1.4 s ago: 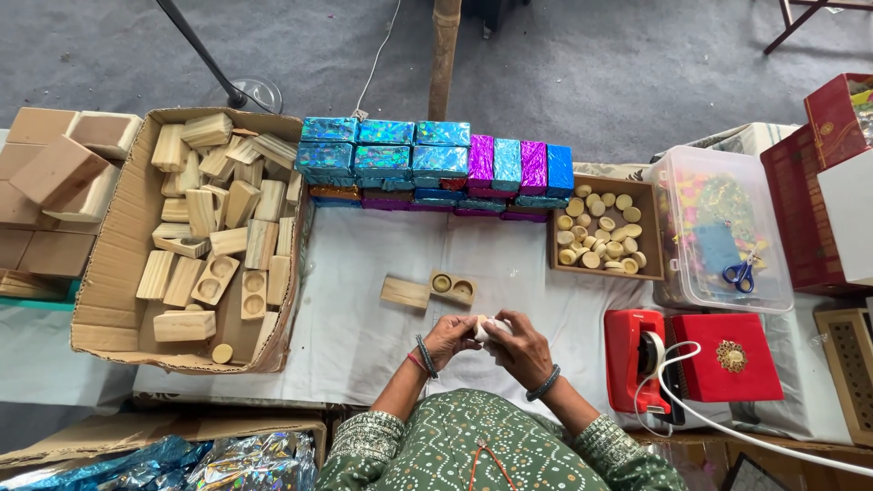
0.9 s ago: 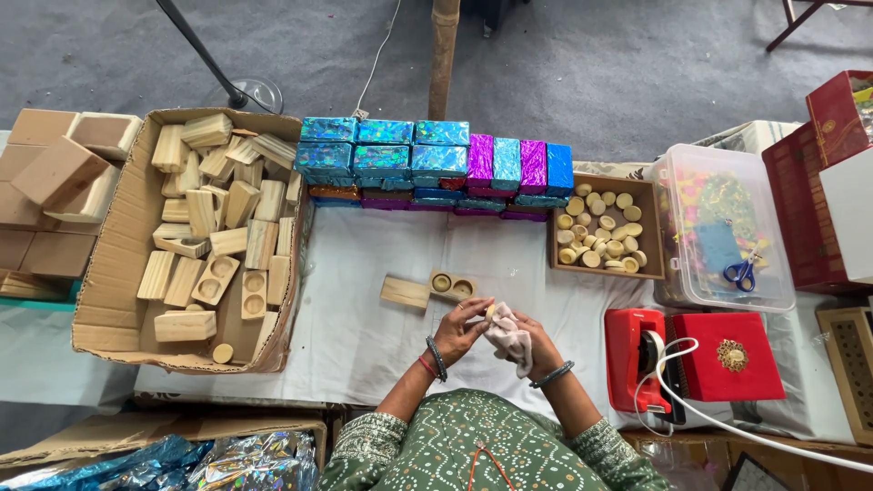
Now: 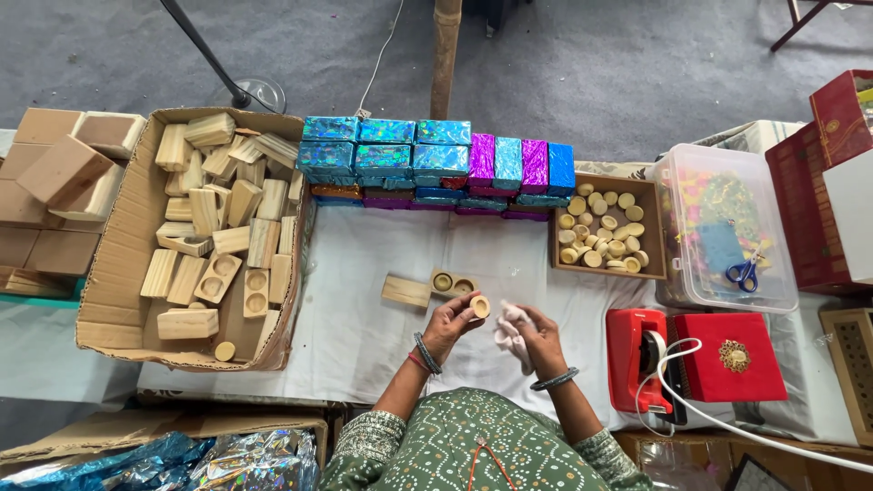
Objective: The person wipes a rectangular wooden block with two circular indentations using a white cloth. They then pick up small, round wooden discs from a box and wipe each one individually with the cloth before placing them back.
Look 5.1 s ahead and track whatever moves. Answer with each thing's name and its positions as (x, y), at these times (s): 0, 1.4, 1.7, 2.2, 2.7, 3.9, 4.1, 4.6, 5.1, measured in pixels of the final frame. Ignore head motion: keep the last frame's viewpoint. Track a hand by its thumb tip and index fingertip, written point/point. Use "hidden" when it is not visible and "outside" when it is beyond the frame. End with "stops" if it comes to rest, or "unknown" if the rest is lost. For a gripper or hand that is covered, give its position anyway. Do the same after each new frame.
white cloth: (513, 334) (501, 338) (490, 328) (482, 340) (479, 344) (497, 340) (488, 329) (486, 348) (483, 332)
small round wooden disc: (479, 307) (474, 309) (481, 314) (474, 309) (472, 312) (478, 312) (474, 317) (478, 315) (475, 324)
left hand: (474, 311)/(481, 293) (467, 313)/(475, 295) (476, 318)/(484, 307) (472, 314)/(478, 302) (471, 317)/(473, 304) (469, 313)/(478, 299) (466, 312)/(480, 306) (477, 329)/(481, 306) (470, 317)/(481, 320)
right hand: (511, 324)/(504, 309) (502, 336)/(502, 321) (486, 334)/(484, 312) (485, 323)/(478, 317) (481, 335)/(476, 318) (500, 330)/(497, 321) (497, 330)/(496, 314) (486, 327)/(483, 317) (486, 341)/(478, 324)

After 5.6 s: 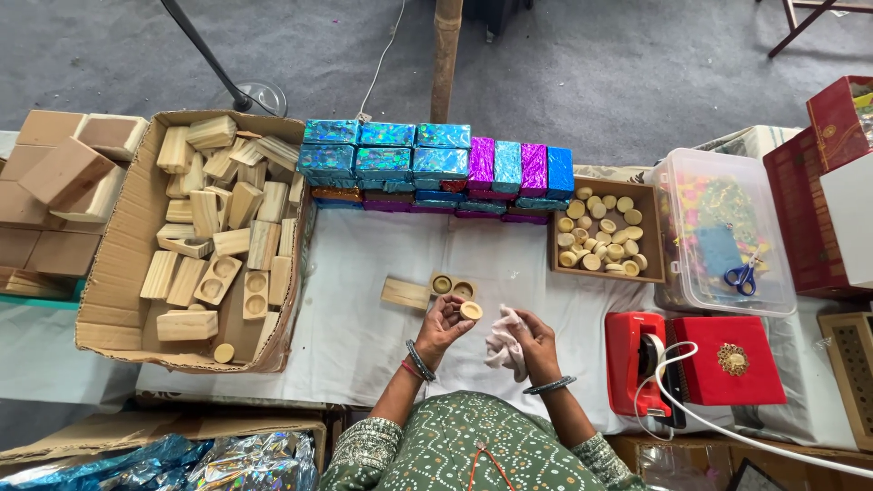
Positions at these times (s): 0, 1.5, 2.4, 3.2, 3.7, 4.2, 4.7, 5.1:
white cloth: (506, 342) (483, 333) (483, 346) (487, 345) (488, 346) (484, 344) (486, 340) (492, 344)
small round wooden disc: (471, 311) (484, 322) (486, 324) (490, 326) (489, 326) (486, 327) (485, 328) (473, 317)
left hand: (472, 323)/(466, 304) (474, 314)/(489, 317) (479, 331)/(485, 318) (484, 335)/(490, 319) (483, 331)/(490, 321) (480, 324)/(486, 329) (483, 332)/(490, 322) (468, 318)/(476, 312)
right hand: (509, 322)/(500, 314) (485, 329)/(489, 308) (496, 333)/(485, 310) stops

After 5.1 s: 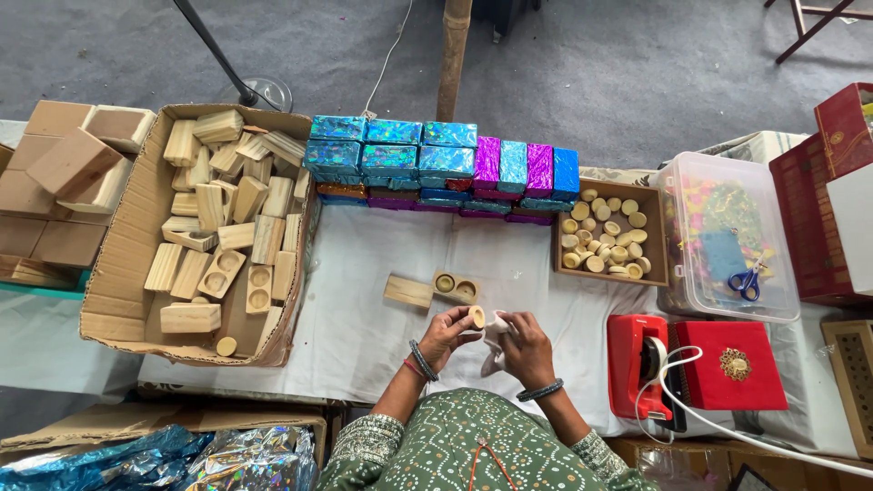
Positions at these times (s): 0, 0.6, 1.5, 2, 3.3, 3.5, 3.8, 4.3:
white cloth: (495, 344) (491, 355) (484, 349) (489, 346) (519, 358) (531, 360) stops
small round wooden disc: (476, 316) (480, 317) (489, 320) (488, 325) (455, 309) (462, 290) stops
left hand: (471, 317)/(480, 311) (481, 330)/(480, 306) (481, 327)/(490, 315) (483, 328)/(491, 318) (460, 316)/(456, 309) (467, 303)/(462, 295) (469, 301)/(467, 296) (465, 308)/(468, 300)
right hand: (500, 332)/(498, 317) (494, 331)/(486, 320) (497, 328)/(491, 306) (499, 329)/(494, 309) (523, 340)/(522, 329) (537, 342)/(535, 338) stops

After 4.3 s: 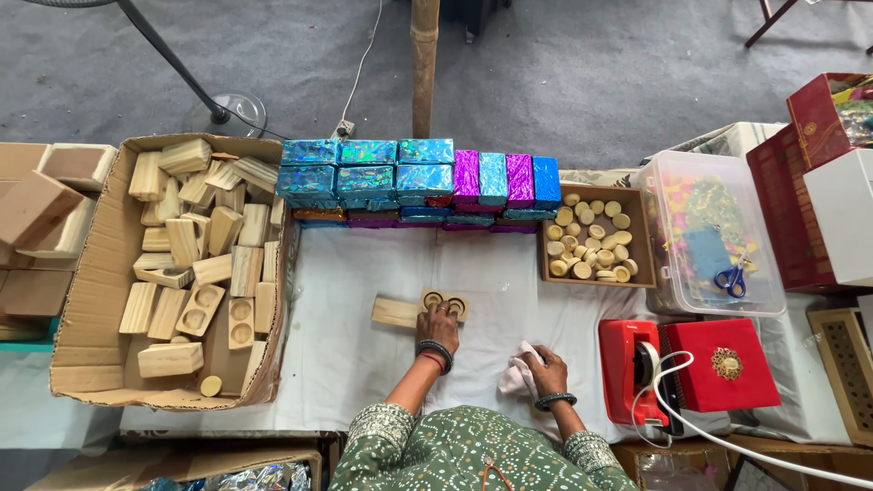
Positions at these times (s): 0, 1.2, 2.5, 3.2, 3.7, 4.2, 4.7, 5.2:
white cloth: (518, 372) (533, 332) (533, 332) (522, 323) (443, 307) (453, 304) (436, 305) (444, 314)
wooden block with two circular indentations: (443, 304) (442, 314) (448, 334) (443, 320) (434, 318) (435, 317) (429, 318) (428, 308)
plain rectangular wooden lid: (394, 312) (397, 318) (446, 325) (439, 308) (429, 309) (429, 306) (423, 309) (428, 298)
left hand: (453, 324)/(455, 315) (403, 327)/(399, 324) (434, 342)/(433, 308) (431, 332)/(413, 289) (430, 327)/(423, 296) (426, 328)/(421, 297) (426, 327)/(420, 297) (436, 307)/(427, 299)
right hand: (524, 352)/(526, 349) (455, 332)/(458, 302) (459, 343)/(460, 308) (520, 342)/(525, 312) (453, 324)/(439, 305) (467, 320)/(451, 303) (449, 325)/(439, 289) (438, 333)/(454, 299)

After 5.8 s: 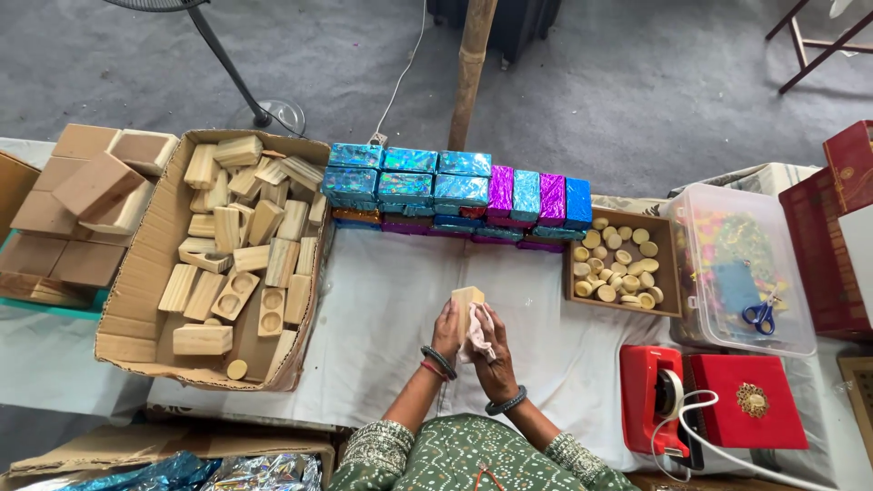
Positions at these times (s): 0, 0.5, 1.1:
white cloth: (479, 331) (491, 289) (512, 306)
left hand: (451, 300)/(468, 294) (469, 302)/(475, 289) (448, 289)/(449, 284)
right hand: (472, 341)/(474, 316) (484, 292)/(482, 285) (500, 313)/(504, 298)

